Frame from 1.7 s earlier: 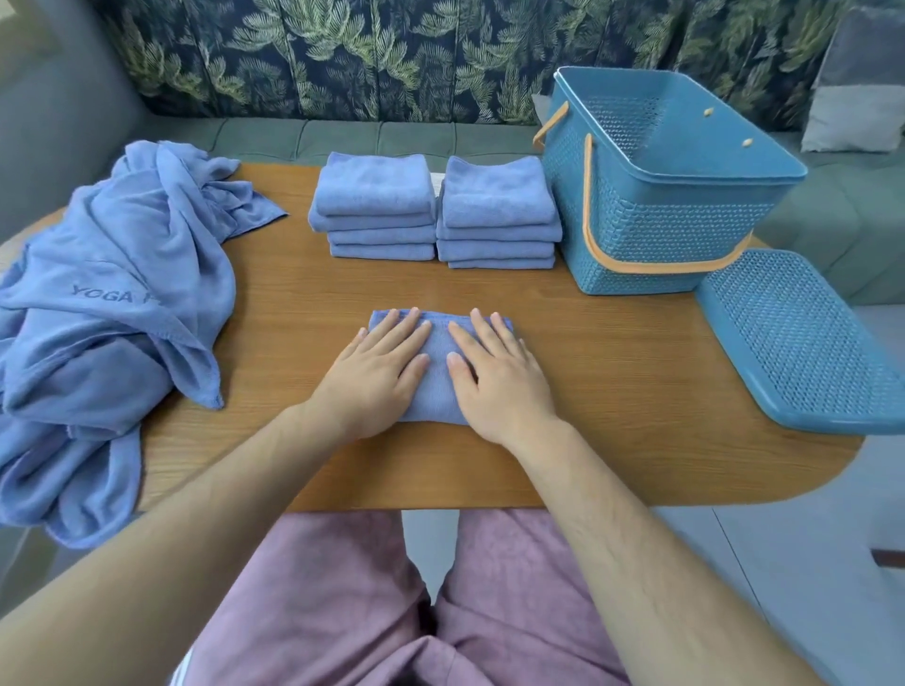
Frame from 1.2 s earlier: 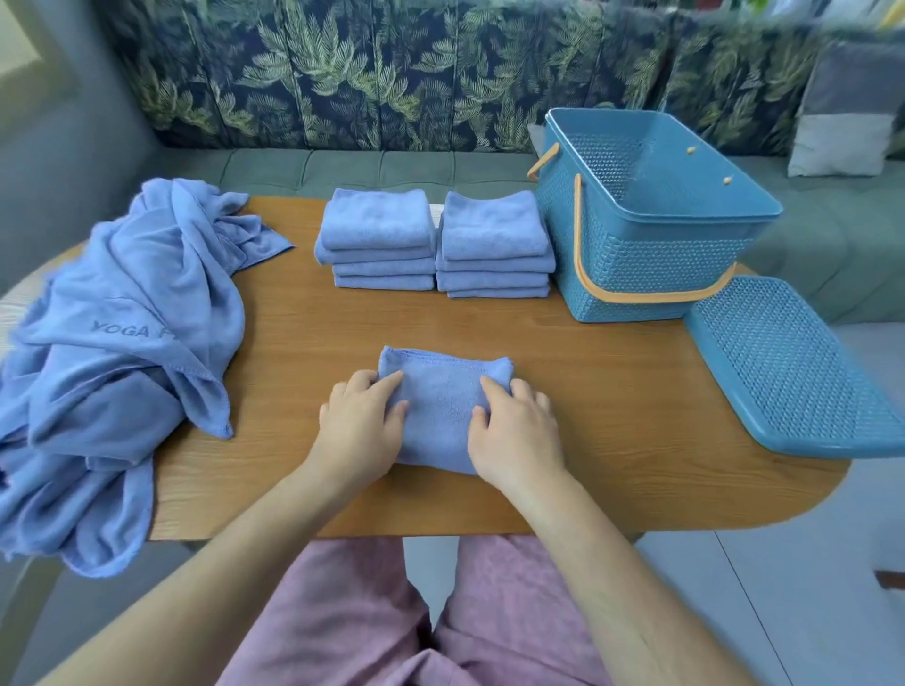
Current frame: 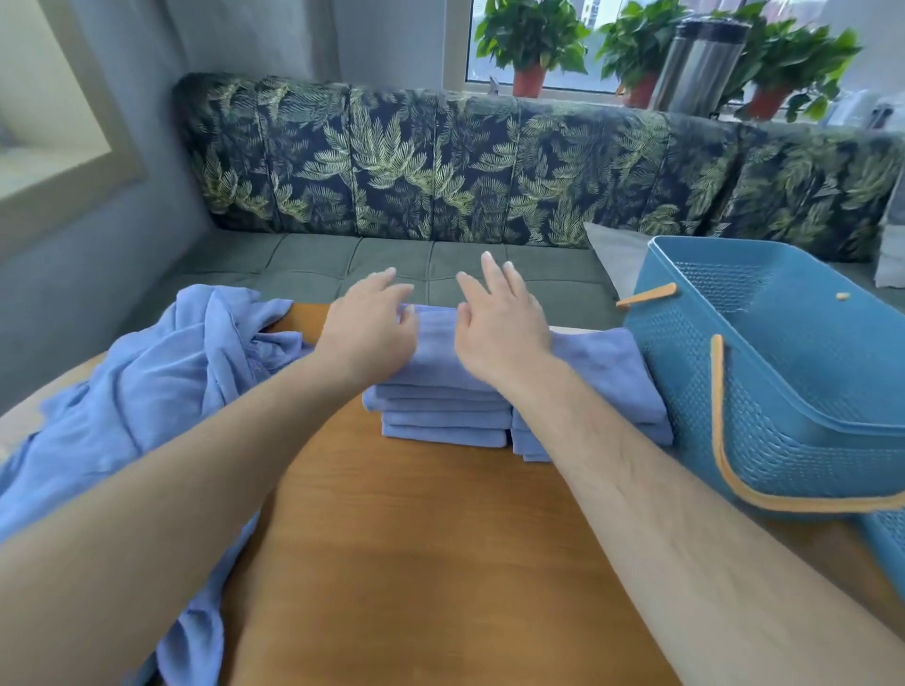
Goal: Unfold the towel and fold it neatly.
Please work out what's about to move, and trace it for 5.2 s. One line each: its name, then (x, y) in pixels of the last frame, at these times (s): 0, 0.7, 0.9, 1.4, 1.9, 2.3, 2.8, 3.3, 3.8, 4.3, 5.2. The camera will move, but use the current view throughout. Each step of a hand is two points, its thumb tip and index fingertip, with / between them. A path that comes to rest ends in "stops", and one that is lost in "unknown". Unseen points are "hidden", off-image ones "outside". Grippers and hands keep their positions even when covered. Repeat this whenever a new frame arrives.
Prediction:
blue towel: (156, 396) (156, 396) (156, 396) (210, 480) (247, 516) (344, 556) (329, 660) (433, 612) (430, 638) (484, 508) (526, 602)
left hand: (403, 304)/(405, 285) (368, 376)/(374, 338) (249, 413)/(262, 396) (135, 456)/(143, 466) (156, 491)/(169, 507) (326, 575)/(319, 575) (326, 632)/(316, 644) (287, 606)/(289, 600) (324, 659)/(307, 679) (264, 434)/(265, 444) (170, 329)/(132, 309)
right hand: (470, 302)/(469, 271) (380, 403)/(385, 369) (272, 446)/(277, 397) (193, 452)/(191, 472) (248, 507)/(261, 514) (375, 585)/(384, 612) (424, 626)/(439, 622) (629, 595)/(629, 579) (598, 679)/(610, 685) (787, 466)/(815, 462) outside

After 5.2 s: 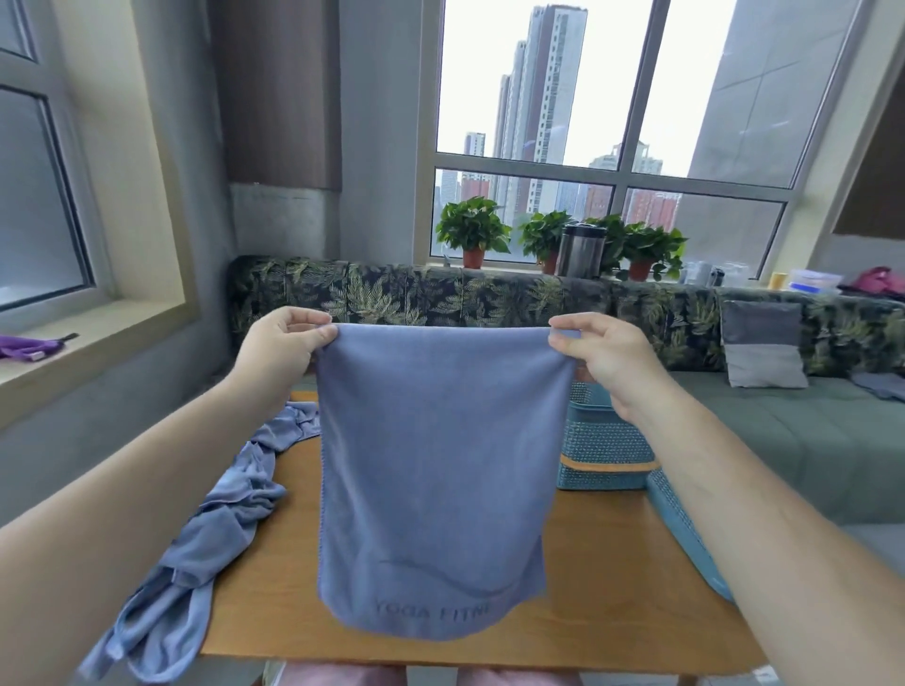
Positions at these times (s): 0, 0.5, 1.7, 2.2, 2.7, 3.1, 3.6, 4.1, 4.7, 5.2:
blue towel: (437, 474) (447, 394) (437, 527) (444, 560) (446, 595) (445, 588) (445, 581) (444, 582) (444, 581) (443, 574)
left hand: (336, 326)/(331, 321) (348, 339)/(348, 338) (414, 538)/(410, 510) (432, 554)/(421, 535) (431, 536)/(427, 508) (384, 517)/(378, 510) (381, 488)/(377, 497) (377, 491)/(378, 489) (374, 495)/(372, 492) (371, 479)/(368, 481)
right hand: (551, 337)/(550, 327) (533, 360)/(534, 348) (473, 531)/(473, 498) (476, 543)/(483, 505) (486, 528)/(485, 502) (514, 501)/(512, 499) (510, 493)/(508, 490) (506, 494)/(505, 494) (510, 497)/(508, 495) (516, 485)/(507, 482)

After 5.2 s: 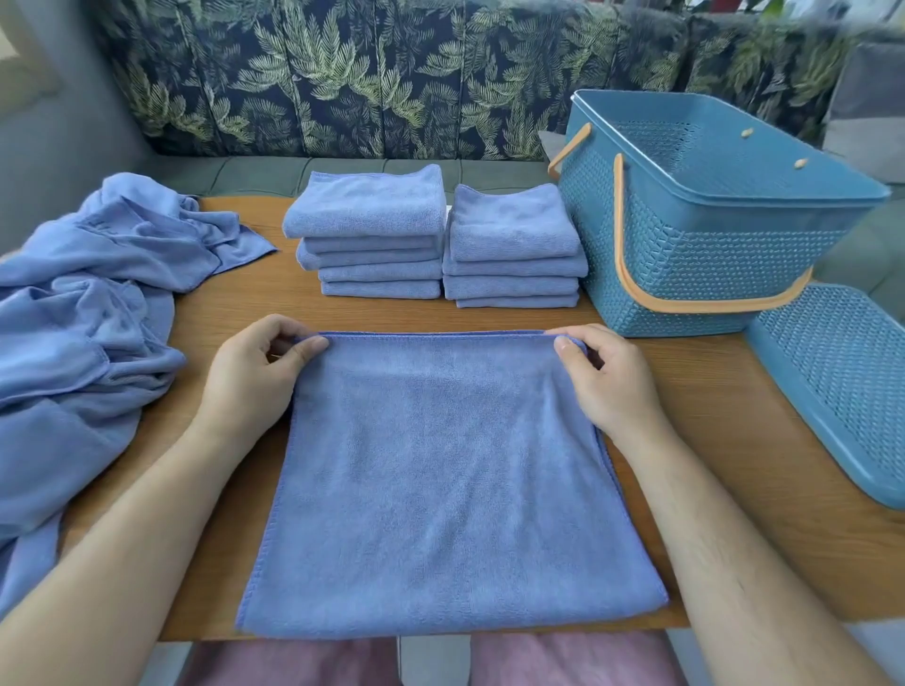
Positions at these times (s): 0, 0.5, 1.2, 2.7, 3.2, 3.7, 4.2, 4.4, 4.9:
blue towel: (445, 474) (440, 472) (388, 104) (422, 519) (425, 444) (429, 429) stops
left hand: (323, 339)/(317, 344) (302, 330)/(305, 337) outside (207, 515)/(200, 528) (274, 361)/(275, 368) (316, 361)/(299, 366) (420, 425)/(427, 381) (366, 419)/(360, 368) (360, 420)/(381, 365)
right hand: (559, 342)/(545, 338) (560, 353)/(560, 339) outside (627, 530)/(630, 540) (582, 379)/(579, 385) (555, 380)/(557, 383) (446, 426)/(454, 378) (491, 424)/(507, 376) (487, 428)/(505, 378)

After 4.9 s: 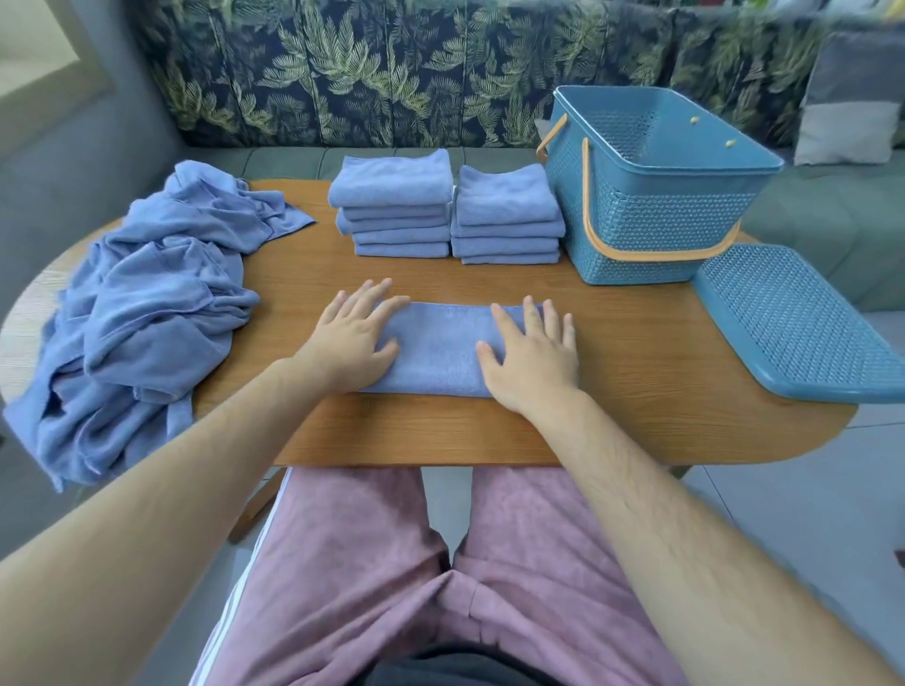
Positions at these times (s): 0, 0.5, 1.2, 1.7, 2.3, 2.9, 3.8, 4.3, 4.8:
blue towel: (438, 348) (441, 367) (443, 371) (441, 391) (451, 314) (452, 300) (465, 302) (509, 155) (517, 149)
left hand: (392, 338)/(406, 299) (430, 359)/(425, 343) (441, 448)/(439, 408) (404, 427)/(412, 408) (418, 324)/(422, 309) (448, 316)/(455, 289) (430, 341)/(420, 312) (475, 183)/(467, 158) (501, 201)/(495, 198)
right hand: (485, 340)/(499, 309) (465, 358)/(463, 333) (465, 469)/(460, 408) (492, 429)/(489, 401) (489, 314)/(481, 304) (458, 322)/(464, 291) (476, 344)/(490, 308) (531, 188)/(537, 157) (522, 186)/(520, 192)

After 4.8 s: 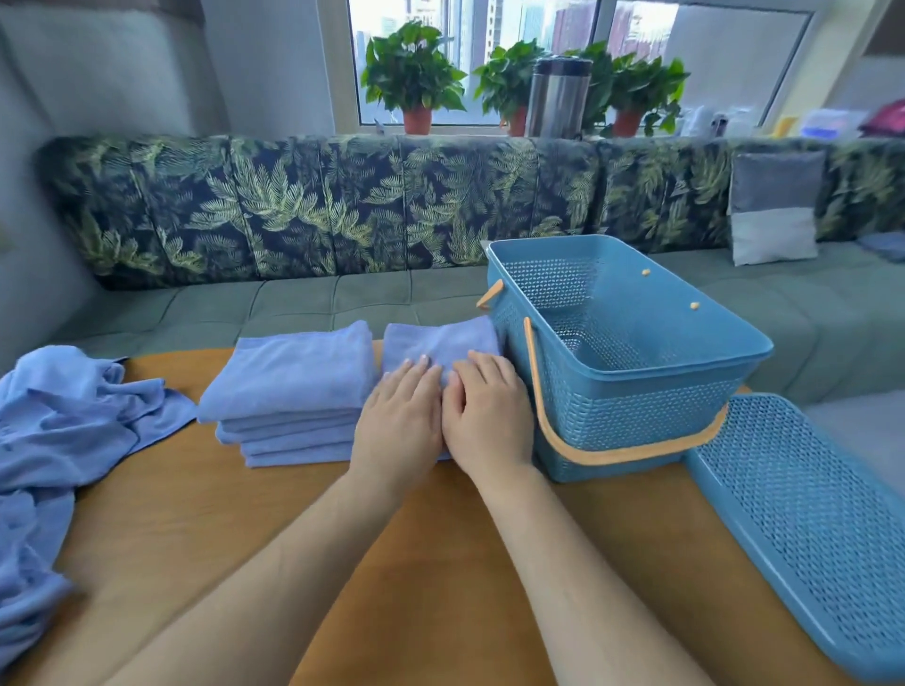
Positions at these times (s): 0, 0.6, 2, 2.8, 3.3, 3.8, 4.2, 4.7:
blue towel: hidden hidden (13, 646) (157, 656) (174, 636) (202, 662) outside outside
left hand: (434, 396)/(430, 382) (433, 397)/(434, 380) (110, 673)/outside (102, 612)/(139, 592) (173, 614)/(198, 567) (205, 672)/(210, 610) outside outside
right hand: (458, 375)/(459, 377) (456, 388)/(453, 378) (83, 537)/(80, 543) (119, 552)/(134, 525) (160, 536)/(193, 507) (260, 596)/(277, 590) outside outside

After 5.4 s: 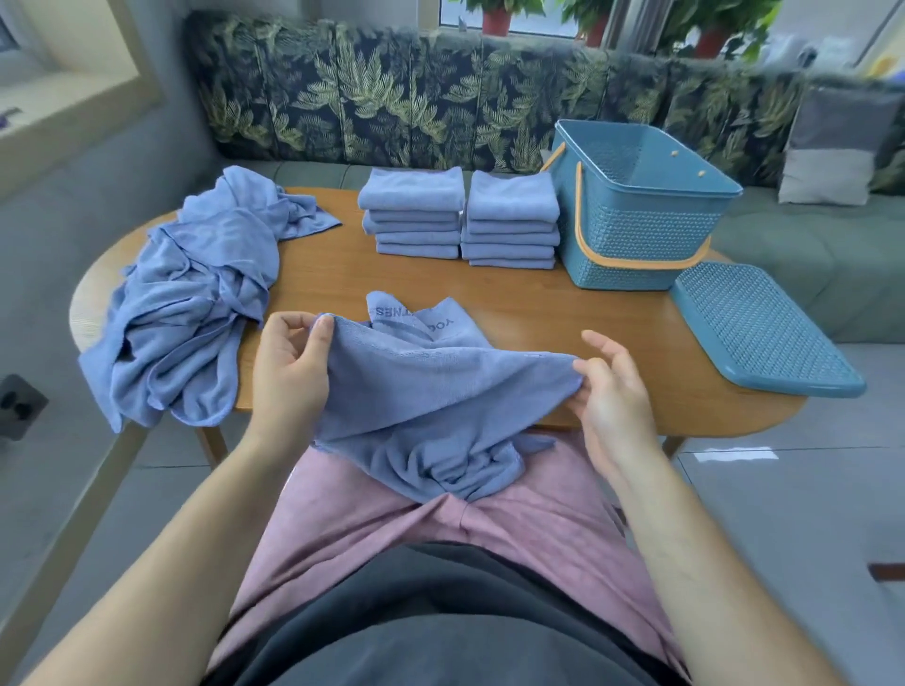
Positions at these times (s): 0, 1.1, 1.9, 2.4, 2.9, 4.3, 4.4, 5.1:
blue towel: (438, 396) (502, 196) (456, 212) (451, 250) (450, 312) (453, 349) (452, 362) (456, 395)
left hand: (326, 315)/(322, 326) outside (323, 19)/(321, 22) (334, 234)/(333, 238) (357, 336)/(353, 344) (442, 371)/(432, 333) (442, 404)/(433, 359) (408, 334)/(409, 321)
right hand: (575, 364)/(577, 336) (713, 10)/outside (589, 73)/(590, 71) (558, 251)/(558, 250) (544, 348)/(544, 359) (485, 374)/(489, 338) (490, 397)/(491, 360) (520, 342)/(506, 336)

